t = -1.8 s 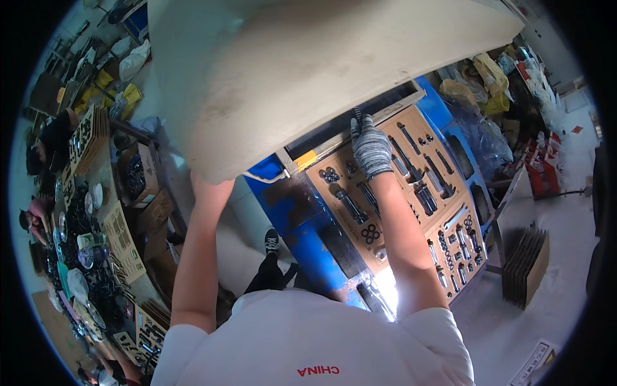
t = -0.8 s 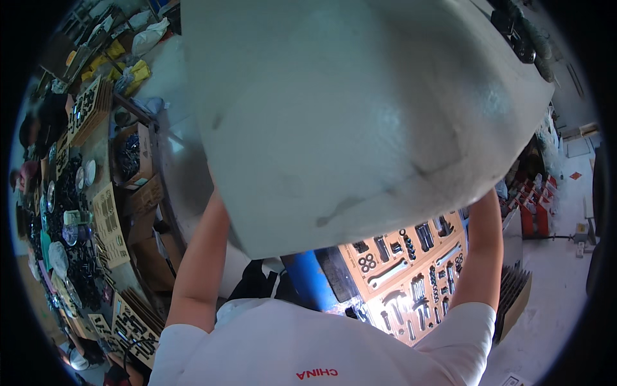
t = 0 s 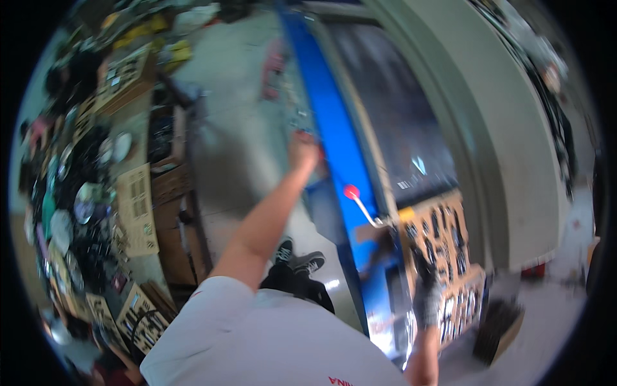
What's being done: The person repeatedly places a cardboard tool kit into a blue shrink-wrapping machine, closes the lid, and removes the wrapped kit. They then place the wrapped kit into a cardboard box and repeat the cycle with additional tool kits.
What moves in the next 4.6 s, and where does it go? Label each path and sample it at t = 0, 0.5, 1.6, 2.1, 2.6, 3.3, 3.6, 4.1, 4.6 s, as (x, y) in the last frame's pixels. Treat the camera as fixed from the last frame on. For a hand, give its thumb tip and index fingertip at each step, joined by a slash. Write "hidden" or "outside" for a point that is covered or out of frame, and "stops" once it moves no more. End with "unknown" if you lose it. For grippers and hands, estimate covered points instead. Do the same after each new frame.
cardboard tool kit: (122, 75) (122, 75) (121, 84) (127, 85) (123, 84) (164, 54) (231, 29) (336, 50) (359, 75)
left hand: (312, 134)/(306, 132) (270, 147)/(269, 147) (128, 105)/(131, 107) (128, 105)/(131, 104) (117, 107)/(121, 106) (132, 79)/(136, 81) (189, 43)/(193, 46) (298, 32)/(300, 37) (349, 33)/(349, 37)
right hand: (416, 276)/(422, 261) (328, 227)/(325, 221) (140, 52)/(140, 52) (128, 66)/(130, 67) (131, 59)/(132, 62) (203, 34)/(204, 37) (284, 30)/(283, 35) (392, 91)/(390, 94) (414, 126)/(414, 132)

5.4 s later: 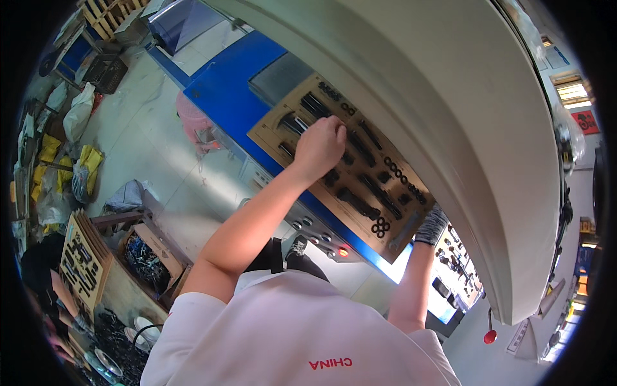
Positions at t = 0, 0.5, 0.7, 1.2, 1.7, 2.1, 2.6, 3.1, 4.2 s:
cardboard tool kit: (352, 164) (361, 171) (361, 173) (352, 166) (366, 159) (373, 165) (378, 162) (371, 172) (412, 158)
left hand: (341, 127)/(340, 130) (385, 193)/(379, 187) (375, 202)/(370, 194) (346, 215)/(344, 222) (263, 146)/(241, 131) (263, 125)/(255, 108) (280, 117)/(272, 102) (288, 106)/(284, 97) (293, 249)/(291, 245)
right hand: (435, 196)/(436, 193) (443, 222)/(444, 219) (440, 219)/(441, 215) (438, 220)/(441, 216) (419, 265)/(422, 259) (414, 266)/(420, 259) (420, 258)/(425, 250) (419, 260)/(423, 253) (405, 325)/(411, 317)

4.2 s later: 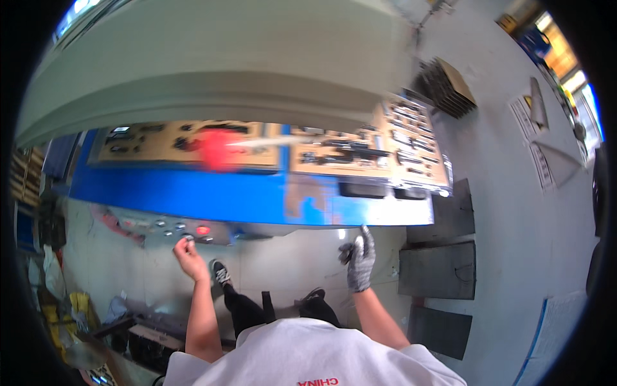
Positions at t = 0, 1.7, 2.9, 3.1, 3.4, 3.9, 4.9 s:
cardboard tool kit: (381, 150) (353, 124) stops
black utility knife: hidden (356, 103) (394, 108) (394, 81) (392, 71) (335, 144) (308, 97)
clear plastic film offcut: hidden (380, 181) (396, 149) (403, 135) (398, 112) hidden hidden
clear plastic film strip: hidden hidden (286, 105) (286, 105) (286, 105) (294, 118) (286, 144)
left hand: (192, 240)/(189, 238) (404, 208)/(403, 208) (455, 166)/(458, 167) (463, 165)/(459, 161) (368, 229)/(355, 243) (310, 215)/(302, 222) (274, 191)/(274, 193)
right hand: (359, 239)/(363, 226) (376, 105)/(367, 98) (398, 103)/(392, 104) (397, 78)/(392, 78) (396, 68)/(391, 67) (343, 139)/(330, 137) (315, 88)/(308, 88)

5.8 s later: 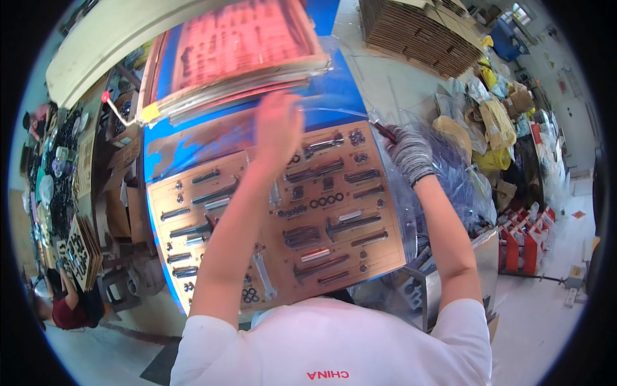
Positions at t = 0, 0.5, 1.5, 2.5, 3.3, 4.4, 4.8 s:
cardboard tool kit: (273, 212) (273, 212) (273, 212) (269, 227) (267, 238) (327, 211) (380, 269)
black utility knife: (384, 131) (380, 134) (362, 251) (277, 236) (293, 265) (395, 272) (425, 302)
clear plastic film strip: (328, 108) (381, 116) hidden hidden hidden hidden hidden
left hand: (292, 110)/(289, 99) (375, 116)/(370, 109) (280, 183)/(274, 165) (246, 198)/(226, 177) (133, 189)/(143, 184) (296, 105)/(286, 101) (358, 177)/(349, 181)
right hand: (390, 139)/(391, 127) (381, 140)/(380, 127) (366, 263)/(363, 236) (283, 257)/(281, 228) (284, 286)/(291, 275) (380, 271)/(392, 261) (416, 305)/(417, 297)

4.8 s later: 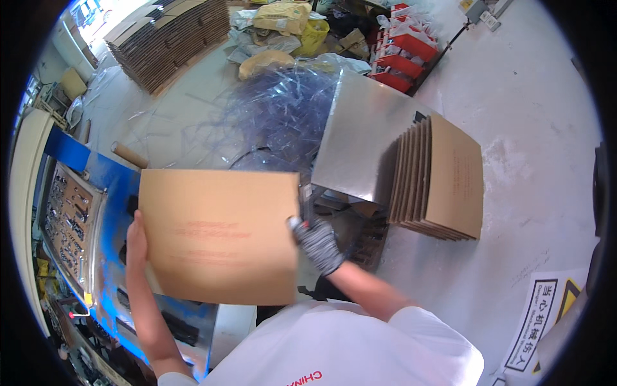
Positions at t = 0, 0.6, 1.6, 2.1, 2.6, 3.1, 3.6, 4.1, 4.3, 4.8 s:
cardboard tool kit: (220, 236) (457, 176) (456, 179) stops
black utility knife: (307, 205) (456, 109) (297, 260) (153, 328) (153, 310) hidden hidden hidden hidden hidden
metal clamp frame with red-knobbed lever: (89, 299) (89, 299) (89, 299) (89, 299) (89, 299) (64, 312) (47, 320) stops
left hand: (139, 211)/(153, 213) (454, 225)/(456, 234) (271, 333)/(276, 324) outside (133, 350)/(137, 344) (61, 306)/(64, 300) (70, 267)/(77, 267) (43, 241)/(45, 237) (45, 248)/(46, 244) (55, 253)/(58, 251)
right hand: (292, 220)/(297, 209) (452, 121)/(456, 124) (294, 273)/(286, 260) (162, 338)/(168, 336) (153, 316)/(155, 314) (117, 258)/(120, 256) (107, 256)/(110, 254) (102, 270)/(104, 268) (101, 274)/(103, 272) (95, 282)/(97, 281)

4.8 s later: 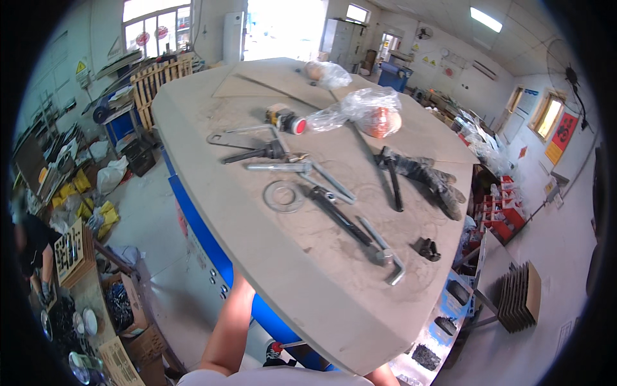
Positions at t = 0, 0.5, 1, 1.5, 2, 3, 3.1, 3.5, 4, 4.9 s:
cardboard tool kit: hidden (373, 301) (393, 319) (392, 330) (391, 326) (406, 332) stops
black utility knife: hidden (426, 334) (467, 353) (466, 317) (417, 244) hidden hidden hidden hidden hidden
metal clamp frame with red-knobbed lever: (300, 343) (300, 343) (300, 343) (300, 343) (300, 343) (333, 323) (297, 338) (318, 333) (303, 339) (296, 331)
left hand: (250, 241)/(258, 242) (293, 310)/(299, 313) (371, 354)/(372, 358) (332, 340)/(332, 342) (329, 334)/(331, 336) (253, 303)/(251, 302) (256, 298)/(254, 304) (263, 299)/(262, 310) (262, 300)/(261, 311) (228, 284)/(224, 282)
right hand: (368, 310)/(374, 310) (410, 339)/(413, 339) (450, 363)/(453, 361) (460, 317)/(467, 309) (411, 254)/(416, 254) (351, 273)/(356, 267) (348, 287)/(350, 278) (353, 292)/(347, 279) (422, 246)/(423, 238) (386, 336)/(390, 325)

